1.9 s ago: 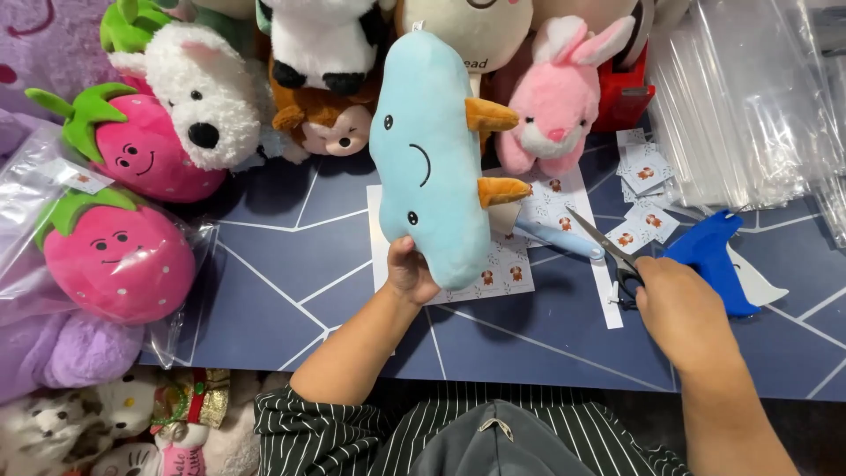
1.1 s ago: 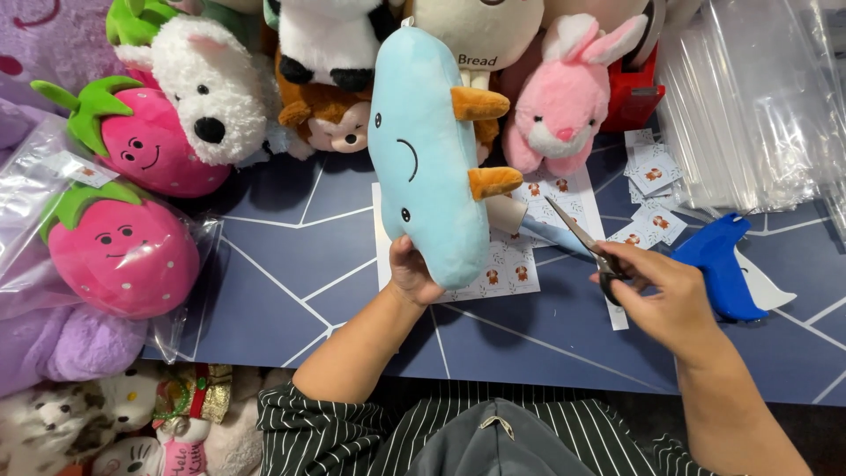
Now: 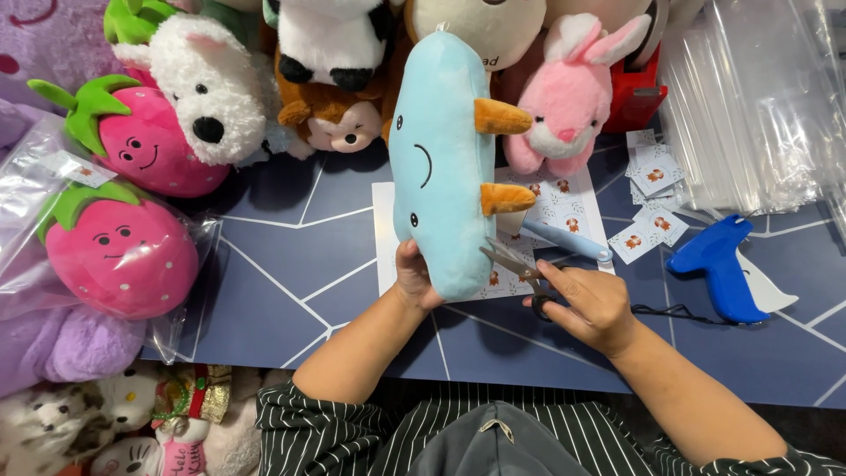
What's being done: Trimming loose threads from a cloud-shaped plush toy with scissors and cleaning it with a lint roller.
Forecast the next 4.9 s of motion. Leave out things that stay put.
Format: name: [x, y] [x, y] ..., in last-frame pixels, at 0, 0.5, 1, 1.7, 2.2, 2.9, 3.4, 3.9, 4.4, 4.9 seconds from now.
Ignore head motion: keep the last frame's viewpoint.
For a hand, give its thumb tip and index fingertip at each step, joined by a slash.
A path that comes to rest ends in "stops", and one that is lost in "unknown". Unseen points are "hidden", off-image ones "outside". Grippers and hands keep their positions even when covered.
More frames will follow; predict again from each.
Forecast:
light blue cloud plush toy: [444, 164] [446, 165] [450, 166] [448, 165] [486, 175] [495, 197] [498, 214] [498, 208] [501, 217] [507, 215]
black-handled scissors: [531, 275] [532, 276] [533, 276] [554, 277] [618, 221] [644, 197] [695, 146] [673, 160] [697, 165] [670, 157]
left hand: [416, 240]/[467, 204] [415, 239]/[465, 205] [415, 239]/[464, 209] [416, 238]/[461, 207] [417, 234]/[461, 204] [393, 267]/[431, 245] [392, 267]/[431, 246] [392, 265]/[431, 245] [386, 266]/[423, 246] [429, 211]/[466, 193]
right hand: [538, 300]/[539, 262] [532, 300]/[534, 264] [542, 297]/[539, 265] [543, 286]/[549, 260] [614, 245]/[600, 215] [631, 214]/[631, 196] [634, 194]/[670, 153] [598, 199]/[652, 164] [632, 186]/[660, 168] [633, 181]/[651, 160]

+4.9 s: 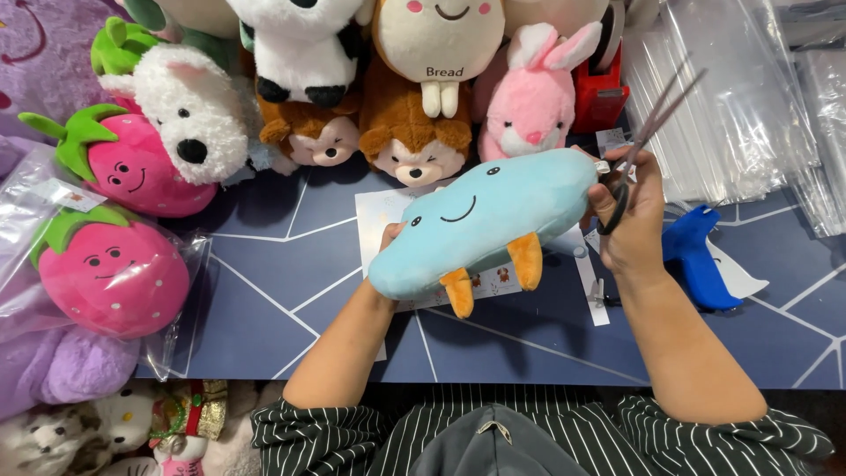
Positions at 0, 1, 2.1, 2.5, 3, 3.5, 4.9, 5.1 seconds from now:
light blue cloud plush toy: [482, 222] [486, 203] [462, 205] [470, 212] [470, 212] [470, 202] [470, 280] [440, 240]
black-handled scissors: [631, 159] [599, 155] [593, 162] [600, 172] [604, 174] [610, 168] [551, 187] [573, 176]
left hand: [407, 222]/[445, 203] [451, 260]/[435, 212] [369, 206]/[416, 200] [375, 206]/[425, 219] [380, 206]/[426, 223] [378, 196]/[430, 210] [402, 206]/[455, 205] [391, 213]/[443, 209]
right hand: [597, 183]/[615, 162] [590, 149]/[573, 175] [564, 200]/[582, 171] [564, 214]/[577, 182] [560, 219]/[576, 185] [574, 188]/[597, 168] [509, 229]/[526, 197] [540, 209]/[551, 183]

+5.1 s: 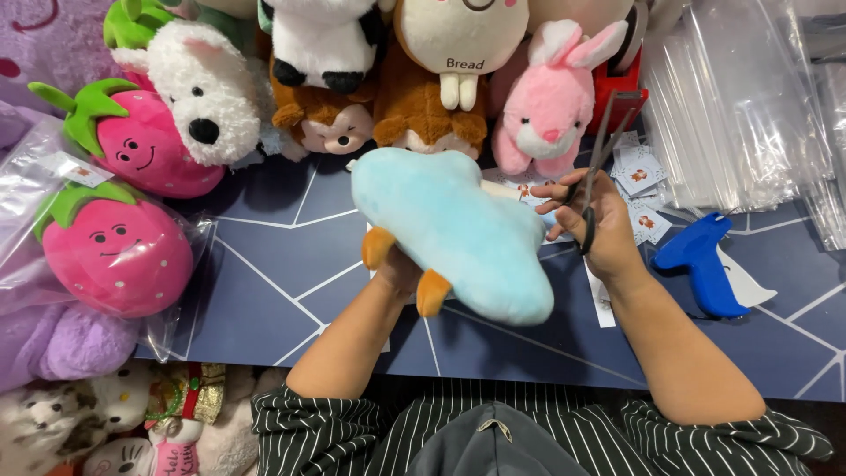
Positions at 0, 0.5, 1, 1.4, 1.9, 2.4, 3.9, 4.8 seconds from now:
light blue cloud plush toy: [452, 233] [443, 201] [445, 199] [444, 202] [446, 203] [442, 202] [409, 183] [412, 187]
black-handled scissors: [591, 175] [600, 188] [603, 182] [588, 187] [590, 179] [601, 190] [557, 225] [613, 206]
left hand: [405, 203]/[457, 202] [389, 218]/[438, 210] [400, 233]/[436, 203] [415, 230]/[445, 201] [426, 223]/[443, 203] [410, 222]/[421, 192] [374, 215]/[405, 201] [383, 219]/[410, 203]
right hand: [556, 206]/[567, 181] [555, 239]/[568, 193] [546, 223]/[566, 191] [528, 232]/[563, 192] [539, 224]/[563, 191] [547, 235]/[565, 200] [531, 264]/[548, 198] [612, 231]/[640, 244]

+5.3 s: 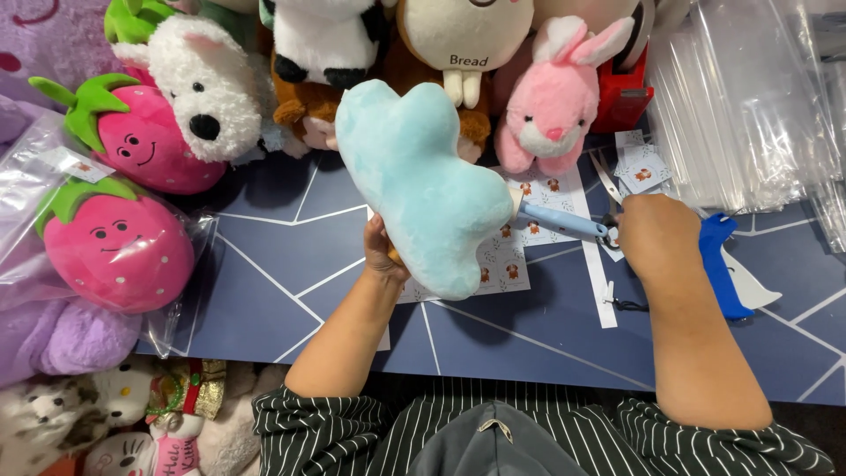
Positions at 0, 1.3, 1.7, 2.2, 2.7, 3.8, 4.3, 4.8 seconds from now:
light blue cloud plush toy: [420, 185] [400, 178] [401, 176] [337, 165] [379, 158] [385, 186] [380, 191] [380, 191]
lint roller with blue handle: [524, 208] [524, 201] [518, 213] [620, 126] [601, 129] [578, 151] [506, 197] [503, 220]
left hand: [389, 220]/[414, 202] [420, 226]/[407, 204] [421, 224]/[413, 205] [351, 218]/[322, 174] [414, 214]/[420, 180] [437, 233]/[435, 206] [520, 241]/[512, 209] [504, 243]/[471, 187]
right hand: [624, 221]/[635, 234] [549, 225]/[553, 213] [544, 226]/[548, 221] [614, 171]/[599, 183] [606, 175]/[583, 189] [601, 190]/[574, 203] [523, 229]/[501, 237] [507, 250]/[510, 254]

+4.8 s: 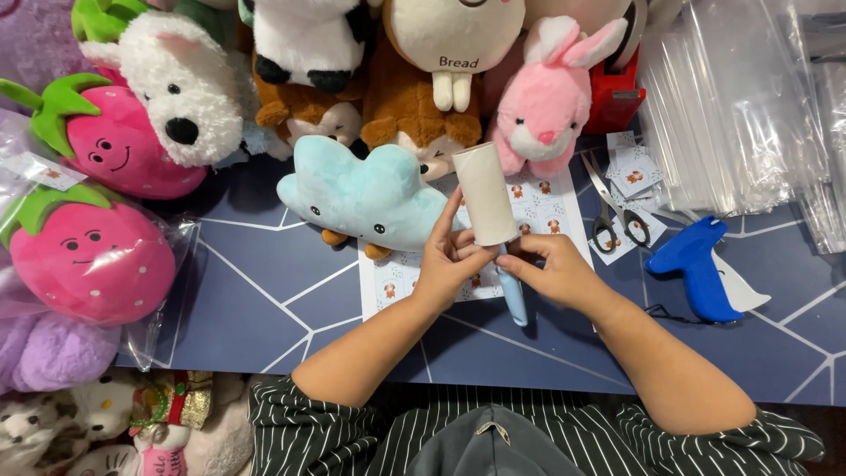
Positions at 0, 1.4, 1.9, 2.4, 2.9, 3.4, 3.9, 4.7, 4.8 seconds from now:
lint roller with blue handle: [493, 225] [487, 227] [487, 231] [484, 227] [484, 228] [484, 232] [491, 247] [490, 244] [487, 238]
left hand: [494, 250]/[459, 192] [500, 251]/[460, 197] [501, 252]/[463, 200] [499, 251]/[458, 201] [499, 253]/[459, 202] [497, 252]/[468, 199] [514, 276]/[508, 235] [476, 260]/[466, 205] [472, 245]/[464, 195]
right hand: [497, 258]/[500, 261] [509, 246]/[510, 236] [512, 244]/[513, 238] [507, 254]/[511, 240] [510, 251]/[515, 242] [508, 249]/[508, 236] [511, 261]/[517, 250] [495, 277]/[519, 238] [500, 275]/[521, 234]

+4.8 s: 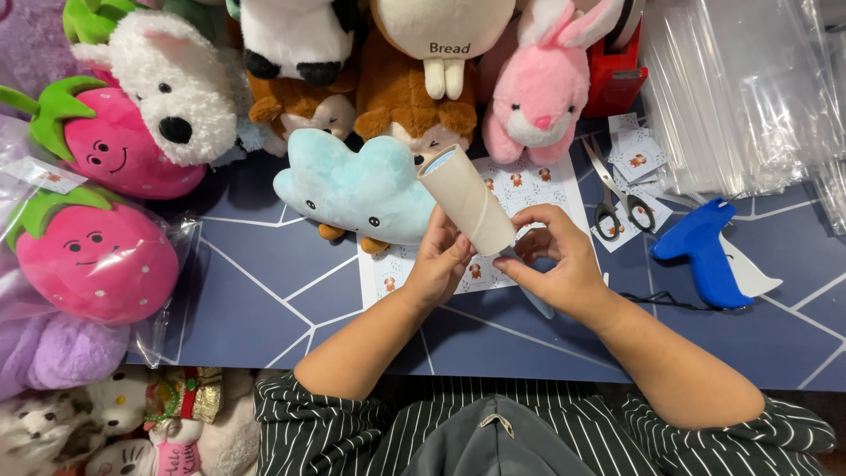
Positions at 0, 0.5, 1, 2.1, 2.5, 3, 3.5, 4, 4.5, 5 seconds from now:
lint roller with blue handle: [484, 227] [483, 228] [480, 231] [491, 219] [502, 218] stops
left hand: [468, 234]/[460, 185] [474, 241]/[475, 207] [475, 246]/[464, 198] [487, 249]/[450, 203] [503, 250]/[479, 223] stops
right hand: [498, 264]/[517, 223] [501, 254]/[520, 227] [502, 258]/[517, 229] [532, 219]/[530, 206] [496, 272]/[500, 264] stops

